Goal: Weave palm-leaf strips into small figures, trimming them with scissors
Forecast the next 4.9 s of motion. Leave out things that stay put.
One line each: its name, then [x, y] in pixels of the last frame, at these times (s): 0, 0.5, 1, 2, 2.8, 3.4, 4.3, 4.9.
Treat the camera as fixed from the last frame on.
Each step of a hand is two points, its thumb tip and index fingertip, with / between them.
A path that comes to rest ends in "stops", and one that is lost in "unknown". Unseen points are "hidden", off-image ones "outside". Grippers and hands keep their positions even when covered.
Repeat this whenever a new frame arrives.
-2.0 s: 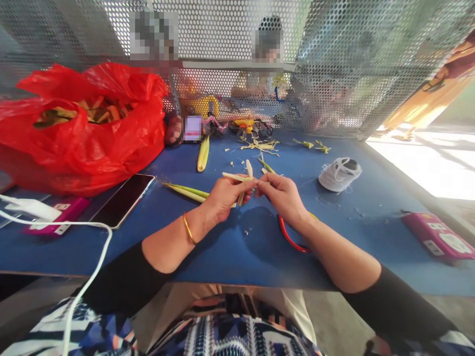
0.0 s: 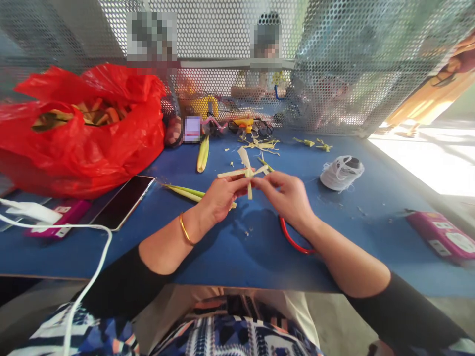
woven palm-leaf strip figure: [249, 173] [247, 175] [244, 176] [257, 191] [244, 175] [245, 172] [249, 177] [249, 179]
left hand: [256, 178]/[256, 173] [255, 179]/[250, 173] [260, 180]/[251, 183] [268, 193]/[260, 201] [252, 179]/[248, 178] [251, 171]/[253, 169] [254, 177]/[259, 173] [250, 172]/[257, 177]
right hand: [256, 177]/[262, 193] [245, 195]/[248, 208] [252, 182]/[254, 192] [258, 173]/[262, 185] [248, 185]/[253, 203] [260, 175]/[262, 188] [250, 182]/[249, 190] [255, 181]/[249, 182]

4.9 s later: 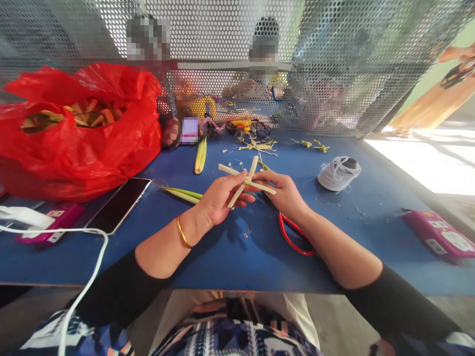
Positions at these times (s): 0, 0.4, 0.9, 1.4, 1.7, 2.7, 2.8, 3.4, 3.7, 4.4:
woven palm-leaf strip figure: [248, 181] [253, 191] [255, 192] [261, 214] [253, 196] [250, 184] [249, 184] [253, 184] [251, 183] [244, 181]
left hand: [248, 173]/[256, 179] [262, 190]/[262, 195] [262, 193]/[262, 198] [268, 209]/[268, 218] [255, 190]/[257, 198] [256, 184]/[258, 183] [256, 183]/[258, 183] [258, 184]/[259, 182] [257, 186]/[255, 179] [251, 182]/[248, 180]
right hand: [253, 182]/[248, 184] [253, 180]/[261, 189] [257, 179]/[261, 187] [248, 192]/[253, 197] [260, 185]/[257, 187] [255, 189]/[255, 195] [255, 190]/[253, 194] [259, 182]/[260, 188] [254, 184]/[260, 186] [252, 194]/[240, 192]

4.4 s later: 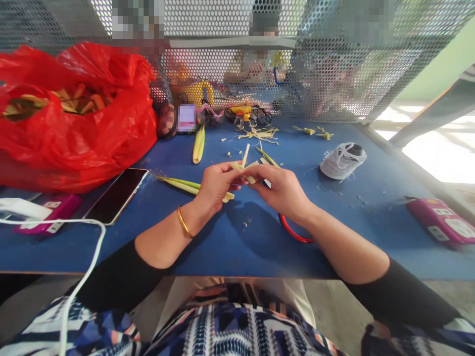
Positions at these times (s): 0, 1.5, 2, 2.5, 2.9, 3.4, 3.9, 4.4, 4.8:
woven palm-leaf strip figure: [243, 169] [250, 168] [252, 172] [252, 173] [253, 173] [252, 175] [253, 179] [252, 181] [256, 190]
left hand: [251, 170]/[248, 168] [256, 168]/[251, 169] [259, 175]/[254, 173] [261, 177]/[255, 174] [259, 178]/[256, 172] [257, 182]/[257, 176] [257, 184]/[254, 179] [253, 189]/[251, 184] [253, 195]/[255, 191]
right hand: [252, 182]/[240, 181] [259, 170]/[260, 167] [256, 165]/[257, 166] [254, 173]/[257, 177] [256, 173]/[259, 175] [254, 177]/[258, 176] [255, 178]/[255, 173] [256, 181]/[253, 174] [254, 184]/[255, 187]

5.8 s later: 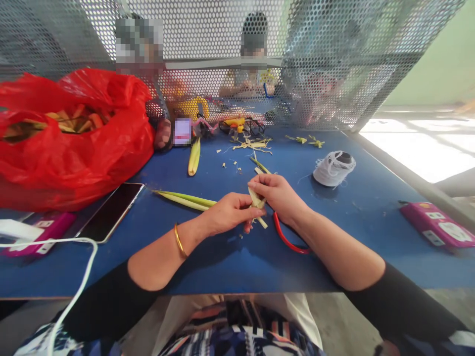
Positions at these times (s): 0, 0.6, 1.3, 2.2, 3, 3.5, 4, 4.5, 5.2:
woven palm-leaf strip figure: [258, 201] [230, 170] [241, 173] [235, 174] [236, 178] [244, 193] [249, 195] [250, 200] [245, 196]
left hand: [273, 213]/[259, 220] [242, 173]/[241, 173] [253, 179]/[256, 177] [244, 179]/[245, 175] [250, 180]/[244, 184] [256, 186]/[250, 194] [259, 200]/[255, 203] [266, 204]/[248, 215] [257, 190]/[253, 199]
right hand: [244, 184]/[252, 192] [253, 173]/[255, 179] [242, 182]/[243, 188] [240, 182]/[247, 193] [248, 184]/[254, 191] [245, 185]/[249, 187] [243, 186]/[244, 187] [244, 183]/[250, 188] [251, 175]/[253, 182]

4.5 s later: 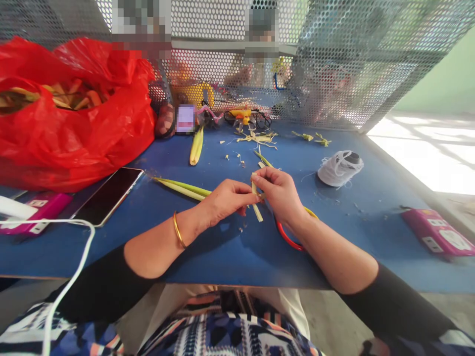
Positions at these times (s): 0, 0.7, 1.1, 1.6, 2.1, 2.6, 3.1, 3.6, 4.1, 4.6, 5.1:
woven palm-leaf strip figure: [255, 195] [250, 190] [244, 167] [246, 169] [243, 169] [243, 170] [244, 169] [248, 183] [254, 194] [257, 194] [249, 190]
left hand: [272, 199]/[252, 210] [263, 185]/[257, 194] [249, 176]/[249, 171] [251, 176]/[247, 173] [251, 176]/[243, 172] [246, 172]/[243, 168] [255, 171]/[251, 175] [261, 182]/[252, 187] [263, 193]/[256, 200] [268, 188]/[254, 204] [262, 185]/[251, 198]
right hand: [250, 176]/[255, 183] [257, 169]/[258, 176] [251, 185]/[239, 182] [255, 182]/[249, 192] [249, 187]/[245, 195] [247, 188]/[238, 191] [248, 180]/[250, 194] [251, 171]/[256, 180] [249, 179]/[253, 186] [252, 171]/[253, 179] [252, 169]/[258, 181]

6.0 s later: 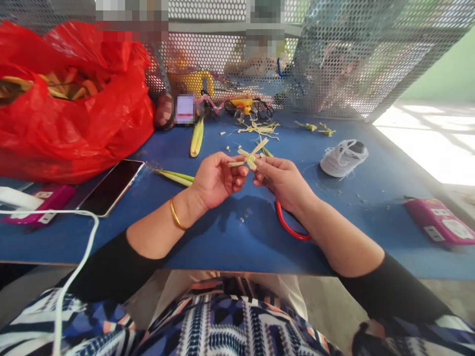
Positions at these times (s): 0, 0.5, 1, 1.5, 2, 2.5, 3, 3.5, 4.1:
woven palm-leaf strip figure: [250, 159] [248, 158] [244, 160] [246, 161] [248, 161] [247, 163] [250, 180] [246, 155] [245, 160]
left hand: [238, 162]/[247, 160] [251, 159]/[250, 163] [257, 162]/[251, 162] [259, 167]/[251, 164] [253, 164]/[253, 161] [252, 160]/[249, 165] [263, 182]/[256, 189] [252, 162]/[250, 158] [250, 163]/[245, 157]
right hand: [251, 160]/[254, 173] [244, 172]/[248, 180] [243, 172]/[251, 152] [255, 164]/[259, 170] [254, 168]/[255, 171] [253, 159]/[257, 171] [246, 171]/[249, 177] [254, 164]/[254, 174] [241, 178]/[246, 190]

